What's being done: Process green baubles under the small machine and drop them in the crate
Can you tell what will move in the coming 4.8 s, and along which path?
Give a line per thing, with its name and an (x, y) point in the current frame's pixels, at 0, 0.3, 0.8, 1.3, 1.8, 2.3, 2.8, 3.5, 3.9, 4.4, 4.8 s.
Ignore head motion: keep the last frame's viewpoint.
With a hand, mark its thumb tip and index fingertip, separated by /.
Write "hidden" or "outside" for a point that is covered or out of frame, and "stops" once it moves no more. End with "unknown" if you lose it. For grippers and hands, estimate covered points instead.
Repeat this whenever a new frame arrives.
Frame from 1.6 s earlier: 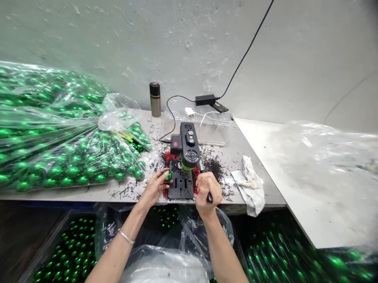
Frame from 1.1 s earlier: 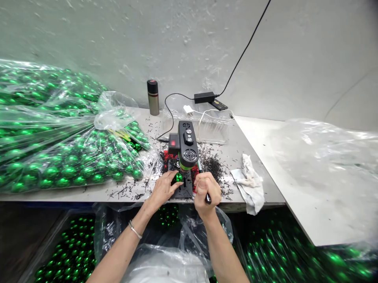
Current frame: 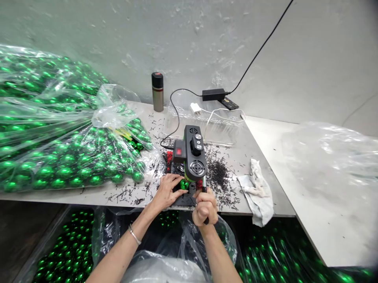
black drill press lever: (206, 217) (201, 216) (221, 216) (214, 217) (216, 217) (215, 219) stops
shiny green bauble: (184, 185) (184, 185) (182, 209) hidden hidden hidden hidden hidden hidden hidden hidden
shiny green bauble: hidden hidden hidden hidden (153, 173) (179, 186) (181, 188) (183, 185) (179, 182) (180, 185) (183, 184)
left hand: (186, 189)/(185, 180) (186, 188)/(185, 180) (186, 216)/(185, 198) (150, 150)/(153, 146) (160, 167)/(160, 161) (181, 186)/(181, 177) (183, 187)/(184, 179) (186, 187)/(182, 182) (183, 184)/(181, 178) (181, 187)/(181, 179) (184, 185)/(182, 178)
right hand: (204, 208)/(195, 210) (200, 207)/(193, 210) (213, 193)/(208, 209) (209, 197)/(203, 213) (209, 197)/(203, 213) (208, 198)/(203, 213) (208, 198)/(203, 214) (208, 199)/(203, 213) (208, 200)/(202, 213) stops

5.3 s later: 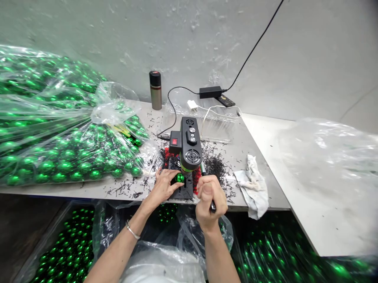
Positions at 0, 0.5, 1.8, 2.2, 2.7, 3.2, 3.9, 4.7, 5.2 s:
black drill press lever: (212, 205) (201, 208) (210, 205) (210, 205) (208, 206) (208, 206) (200, 208) (195, 204) (211, 203)
shiny green bauble: (180, 178) (181, 179) (155, 240) hidden hidden hidden hidden hidden hidden
shiny green bauble: hidden hidden hidden (147, 159) (168, 174) (180, 177) (182, 178) (182, 178) (176, 202)
left hand: (182, 181)/(181, 175) (183, 183)/(183, 174) (154, 168)/(156, 160) (150, 163)/(151, 157) (172, 174)/(172, 170) (182, 180)/(182, 172) (184, 181)/(182, 174) (184, 180)/(182, 173) (167, 183)/(165, 169)
right hand: (204, 186)/(199, 201) (199, 196)/(191, 202) (203, 186)/(199, 202) (203, 187)/(198, 201) (203, 187)/(196, 201) (202, 188)/(197, 202) (198, 196)/(192, 201) (195, 197)/(189, 201) (206, 183)/(198, 196)

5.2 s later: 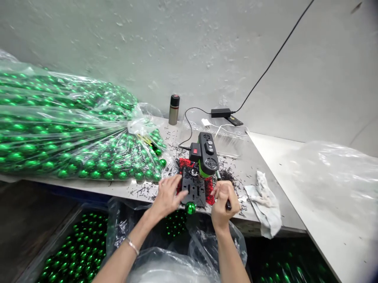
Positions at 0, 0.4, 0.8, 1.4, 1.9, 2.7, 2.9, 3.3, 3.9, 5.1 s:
black drill press lever: (227, 204) (224, 205) (232, 201) (227, 207) (216, 211) (227, 205) (226, 206) (226, 205) (226, 207) (224, 208)
shiny green bauble: (162, 164) (168, 160) (186, 178) (196, 185) (196, 186) (184, 211) (176, 230) hidden hidden hidden
shiny green bauble: hidden hidden (161, 161) (161, 161) (161, 161) (161, 161) (166, 163) (176, 169) (195, 184) (198, 185)
left hand: (182, 189)/(181, 175) (171, 163)/(171, 161) (189, 179)/(187, 175) (197, 190)/(195, 182) (197, 191)/(196, 183) (176, 178)/(177, 172) (166, 164)/(169, 162) (180, 170)/(179, 165) (195, 188)/(195, 180) (195, 191)/(195, 183)
right hand: (223, 185)/(216, 197) (220, 189)/(213, 201) (225, 182)/(218, 195) (220, 190)/(215, 201) (213, 203)/(206, 206) (222, 188)/(216, 201) (221, 189)/(215, 201) (220, 189)/(215, 201) (219, 190)/(215, 202) (219, 193)/(213, 202)

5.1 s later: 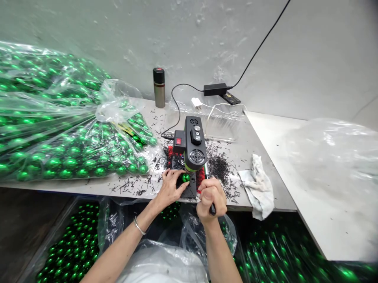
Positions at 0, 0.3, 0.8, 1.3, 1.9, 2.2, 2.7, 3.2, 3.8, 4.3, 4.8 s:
black drill press lever: (212, 208) (212, 207) (205, 207) (203, 206) (215, 204) (213, 204) (214, 204) (214, 206) (204, 206) (206, 207) (214, 205)
shiny green bauble: (185, 178) (185, 177) (184, 177) (184, 178) (160, 238) hidden hidden hidden hidden hidden hidden
shiny green bauble: hidden hidden hidden hidden hidden hidden (162, 173) (181, 178) (183, 177) (182, 179) (159, 232)
left hand: (185, 181)/(185, 174) (184, 180)/(184, 173) (185, 180)/(183, 173) (186, 179)/(184, 172) (159, 162)/(160, 157) (157, 145)/(158, 142) (172, 172)/(172, 164) (186, 180)/(186, 171) (187, 181)/(186, 172) (187, 180)/(186, 171) (164, 177)/(167, 166)
right hand: (206, 190)/(200, 200) (206, 191)/(200, 200) (203, 198)/(195, 199) (202, 194)/(196, 201) (209, 185)/(202, 199) (209, 185)/(202, 199) (209, 185)/(202, 199) (208, 186)/(202, 198) (203, 197)/(194, 200) (205, 193)/(197, 200) (210, 185)/(201, 198)

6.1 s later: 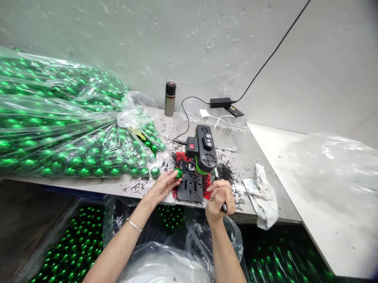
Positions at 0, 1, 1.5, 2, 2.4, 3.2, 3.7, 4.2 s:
black drill press lever: (223, 206) (235, 196) (232, 201) (214, 208) (209, 207) (224, 206) (227, 205) (234, 198)
shiny green bauble: (178, 173) (187, 178) (191, 182) (192, 183) (193, 183) hidden hidden hidden
shiny green bauble: hidden hidden hidden hidden hidden hidden (174, 168) (190, 179)
left hand: (179, 172)/(179, 171) (191, 181)/(189, 173) (193, 185)/(192, 177) (194, 185)/(193, 178) (193, 185)/(193, 178) (160, 150)/(162, 150) (178, 171)/(177, 164) (190, 183)/(190, 175)
right hand: (219, 189)/(211, 200) (228, 175)/(220, 190) (224, 180)/(217, 192) (214, 199)/(204, 203) (208, 199)/(202, 202) (219, 187)/(212, 201) (222, 185)/(214, 198) (227, 177)/(218, 190)

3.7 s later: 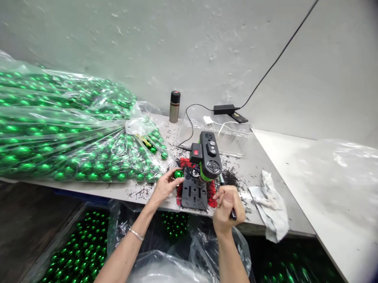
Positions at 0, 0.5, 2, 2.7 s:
black drill press lever: (232, 213) (237, 206) (216, 215) (230, 212)
shiny green bauble: (178, 175) (195, 186) (198, 187) (175, 246)
left hand: (183, 177)/(182, 170) (195, 190)/(195, 181) (198, 191)/(198, 182) (166, 161)/(167, 159)
right hand: (227, 192)/(219, 205) (231, 184)/(222, 197) (217, 205)/(209, 210) (225, 194)/(217, 207)

